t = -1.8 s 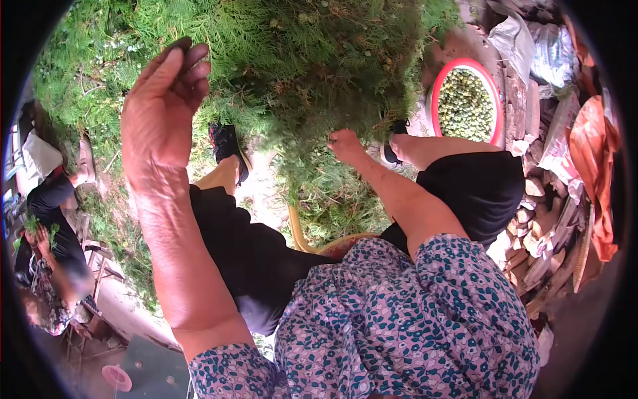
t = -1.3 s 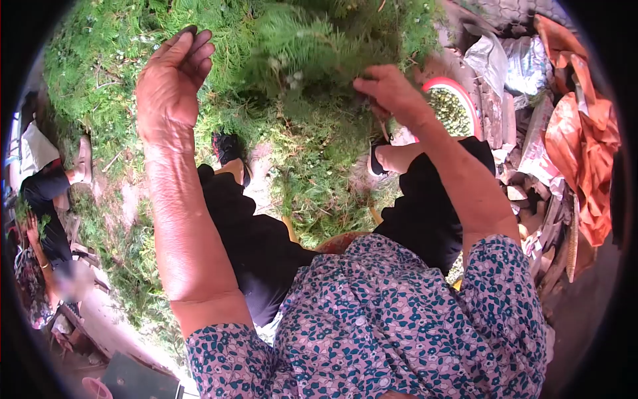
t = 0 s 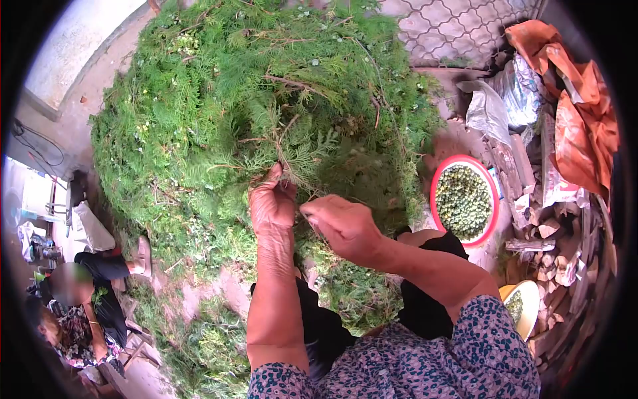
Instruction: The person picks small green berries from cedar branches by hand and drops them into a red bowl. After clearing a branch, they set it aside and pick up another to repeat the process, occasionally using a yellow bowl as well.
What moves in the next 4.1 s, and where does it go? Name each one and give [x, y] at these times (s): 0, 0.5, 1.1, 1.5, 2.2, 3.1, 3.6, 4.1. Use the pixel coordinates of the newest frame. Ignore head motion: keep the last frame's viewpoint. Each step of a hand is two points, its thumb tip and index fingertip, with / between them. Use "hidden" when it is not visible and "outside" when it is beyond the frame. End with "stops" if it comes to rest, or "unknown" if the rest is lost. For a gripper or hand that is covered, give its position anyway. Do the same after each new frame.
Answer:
green cedar branch: [284, 155] [273, 149] [295, 147] [301, 149] [306, 178] [311, 175] [316, 183] [314, 181]
left hand: [275, 168]/[271, 165] [289, 181]/[288, 172] [286, 178]/[289, 174] [327, 188]/[303, 164] [292, 174]/[298, 176] [315, 182]/[316, 180] [328, 192]/[322, 181] [311, 187]/[314, 182]
right hand: [318, 217]/[308, 201] [324, 166]/[323, 159] [331, 161]/[331, 159] [338, 159]/[335, 142] [331, 171]/[323, 158] [367, 121]/[362, 120] [333, 167]/[336, 164] [348, 149]/[342, 145]

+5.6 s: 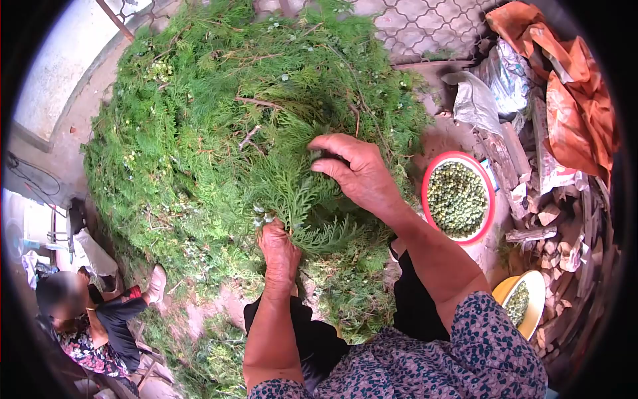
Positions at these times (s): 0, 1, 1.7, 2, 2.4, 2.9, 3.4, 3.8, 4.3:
green cedar branch: [297, 190] [307, 187] [293, 193] [291, 189] [287, 184] [292, 201] [300, 210] [304, 210] [321, 214]
handful of small green berries: hidden [375, 125] [304, 186] [333, 168] [340, 162] [347, 156] hidden hidden hidden
left hand: [294, 221]/[291, 219] [282, 220]/[284, 207] [280, 214]/[289, 207] [304, 222]/[292, 198] [286, 225]/[281, 211] [267, 216]/[268, 212] [276, 217]/[272, 215] [273, 215]/[277, 183] [291, 221]/[296, 193]
right hand: [317, 167]/[315, 145] [381, 98]/[367, 112] [306, 197]/[305, 178] [332, 144]/[320, 158] [309, 215]/[296, 204] [342, 145]/[335, 142] [311, 175]/[311, 154] [324, 166]/[321, 154] [343, 151]/[340, 157]

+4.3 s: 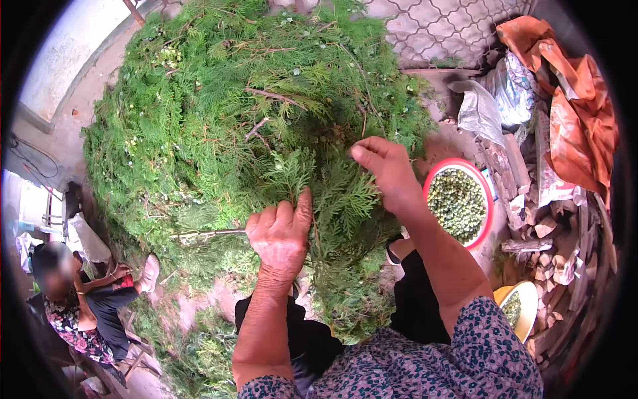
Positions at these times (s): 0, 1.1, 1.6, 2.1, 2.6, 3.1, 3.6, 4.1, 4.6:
green cedar branch: [329, 209] [347, 264] [355, 267] [369, 270] [349, 238] [337, 250] [328, 245] [324, 249] [329, 251]
left hand: [298, 215]/[305, 187] [334, 263]/[343, 252] [341, 262]/[349, 255] [336, 273]/[349, 260] [305, 259]/[313, 241] [305, 250]/[313, 232] [315, 258]/[320, 254] [318, 261]/[320, 257] [320, 265]/[325, 262]
right hand: [354, 148]/[351, 154] [346, 206]/[339, 208] [354, 208]/[349, 213] [451, 170]/[446, 173] [481, 198]/[491, 196] [380, 245]/[376, 236] [336, 245]/[336, 246] [347, 243]/[344, 238] [337, 245]/[335, 242]

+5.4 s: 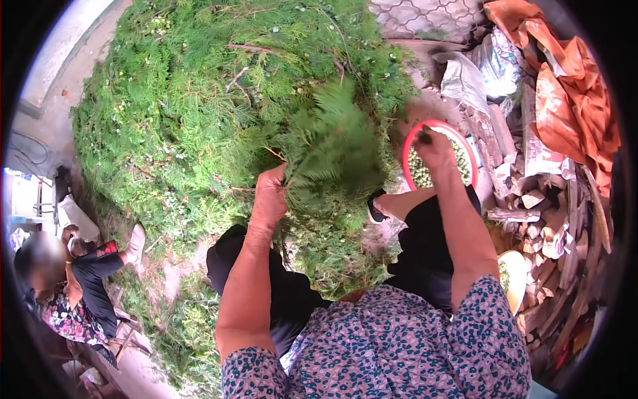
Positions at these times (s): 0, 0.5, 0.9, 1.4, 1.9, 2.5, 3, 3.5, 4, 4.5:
green cedar branch: [319, 155] [294, 160] [301, 184] [303, 183] [334, 186] [357, 205] [332, 221] [327, 224] [328, 212] [332, 212]
left hand: [293, 183]/[301, 170] [292, 163]/[282, 152] [307, 175]/[301, 161] [289, 169]/[297, 174] [315, 168]/[317, 163] [359, 195]/[362, 192] [303, 202]/[312, 203] [307, 202]/[317, 207] [325, 201]/[328, 191] [330, 201]/[334, 196]
right hand: [421, 129]/[417, 126] [392, 137]/[388, 127] [325, 174]/[323, 161] [340, 171]/[334, 161] [392, 159]/[384, 146] [372, 191]/[369, 178] [440, 161]/[435, 157] [456, 144]/[452, 140] [344, 175]/[345, 163] [362, 169]/[361, 160]

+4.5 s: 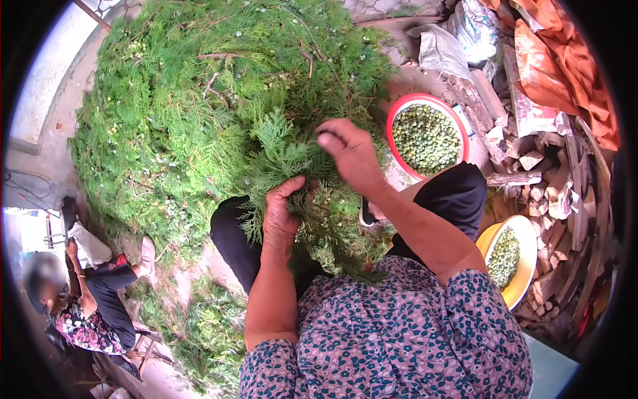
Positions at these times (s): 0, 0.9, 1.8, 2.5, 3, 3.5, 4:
green cedar branch: [304, 190] [311, 161] [270, 165] [276, 191] [304, 188] [303, 165] [304, 171]
left hand: [300, 179]/[304, 174] [306, 195]/[303, 189] [292, 170]/[291, 168] [234, 176]/[241, 196] [261, 175]/[270, 173] [253, 182]/[280, 168] [297, 189]/[300, 181]
right hand: [322, 142]/[320, 134] [306, 198]/[302, 186] [426, 129]/[431, 110] [355, 178]/[341, 153] [325, 210]/[313, 197] [311, 200]/[307, 197] [304, 207]/[301, 197]

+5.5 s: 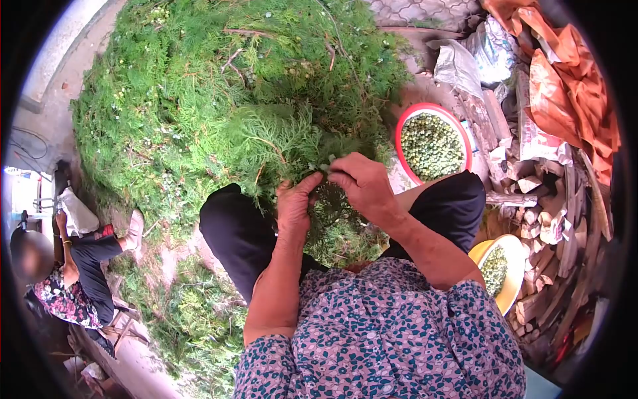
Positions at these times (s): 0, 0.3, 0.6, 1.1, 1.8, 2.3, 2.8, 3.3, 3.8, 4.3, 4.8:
green cedar branch: [294, 165] [296, 166] [297, 167] [295, 166] [295, 165] [300, 165] [301, 166] [302, 165] [308, 166] [305, 164] [309, 168]
left hand: [318, 174]/[306, 173] [326, 178]/[319, 173] [326, 179]/[319, 172] [326, 176]/[320, 169] [315, 174]/[294, 172] [324, 176]/[319, 172] [317, 177]/[316, 176] [317, 177]/[313, 173] [323, 178]/[321, 173] [319, 175]/[316, 172] [316, 176]/[316, 173]
right hand: [334, 176]/[334, 170] [330, 152]/[324, 145] [330, 161]/[326, 152] [331, 160]/[326, 153] [357, 141]/[353, 138] [335, 176]/[333, 165] [345, 159]/[341, 153] [354, 150]/[350, 146] [337, 164]/[333, 166] [343, 171]/[340, 167] [418, 135]/[415, 136]

